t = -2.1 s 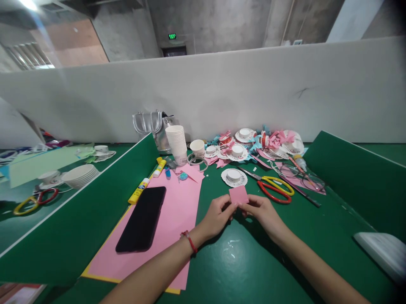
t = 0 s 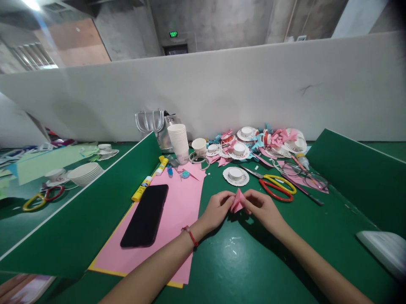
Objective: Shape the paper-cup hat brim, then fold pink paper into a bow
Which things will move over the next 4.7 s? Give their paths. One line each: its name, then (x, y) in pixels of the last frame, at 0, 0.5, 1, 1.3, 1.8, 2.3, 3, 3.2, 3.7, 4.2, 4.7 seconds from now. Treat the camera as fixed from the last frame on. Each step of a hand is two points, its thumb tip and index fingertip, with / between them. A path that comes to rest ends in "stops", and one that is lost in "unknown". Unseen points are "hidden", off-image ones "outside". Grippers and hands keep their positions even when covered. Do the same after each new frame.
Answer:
left hand: (236, 196)/(240, 202) (243, 207)/(243, 195) (234, 199)/(242, 198) (230, 196)/(232, 187) (233, 201)/(241, 200) (233, 203)/(237, 199) (236, 199)/(231, 199) (236, 198)/(224, 190) (237, 199)/(223, 189) (237, 200)/(226, 191) (239, 202)/(232, 194)
right hand: (240, 199)/(241, 204) (240, 201)/(239, 198) (246, 201)/(239, 198) (243, 201)/(236, 199) (243, 203)/(239, 202) (244, 202)/(240, 199) (240, 199)/(245, 196) (241, 198)/(248, 193) (238, 199)/(244, 189) (236, 201)/(236, 199) (240, 201)/(239, 204)

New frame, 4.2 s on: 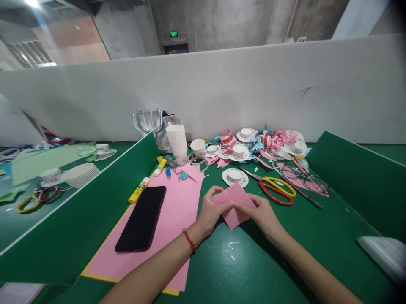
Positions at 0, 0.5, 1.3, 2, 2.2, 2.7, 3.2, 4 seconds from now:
left hand: (236, 203)/(224, 194) (237, 206)/(231, 197) (237, 208)/(227, 196) (221, 187)/(227, 195) (230, 200)/(229, 193) (237, 206)/(231, 201) (235, 203)/(230, 197) (240, 206)/(240, 203)
right hand: (235, 204)/(235, 202) (239, 205)/(238, 207) (242, 200)/(252, 207) (253, 207)/(240, 203) (250, 203)/(241, 199) (237, 207)/(235, 208) (246, 199)/(245, 197) (239, 206)/(240, 194)

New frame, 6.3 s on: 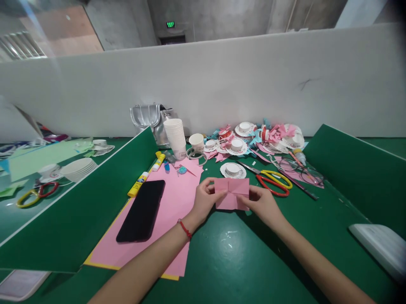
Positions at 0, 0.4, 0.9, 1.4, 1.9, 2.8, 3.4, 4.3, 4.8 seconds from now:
black smartphone: (141, 211) (141, 211) (141, 211) (147, 210) (151, 205) (147, 206) stops
left hand: (229, 192)/(224, 184) (237, 199)/(236, 196) (235, 196)/(235, 190) (164, 197)/(151, 184) (163, 195)/(150, 185) (230, 187)/(228, 190) (236, 193)/(234, 197) (238, 198)/(231, 196) (234, 197)/(223, 189)
right hand: (239, 196)/(236, 193) (235, 201)/(235, 204) (237, 196)/(233, 193) (235, 195)/(234, 194) (236, 194)/(233, 193) (237, 191)/(237, 194) (237, 195)/(237, 199) (238, 199)/(240, 204) (240, 193)/(239, 189)

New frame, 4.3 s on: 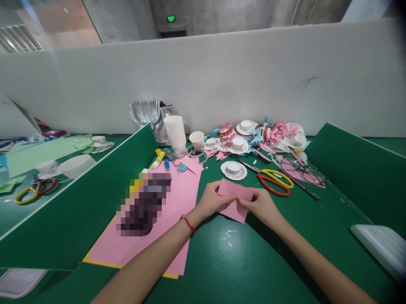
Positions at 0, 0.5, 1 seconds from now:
left hand: (239, 197)/(232, 195) (235, 196)/(223, 188) (181, 203)/(182, 198)
right hand: (239, 199)/(241, 204) (241, 192)/(240, 188) (248, 189)/(251, 197)

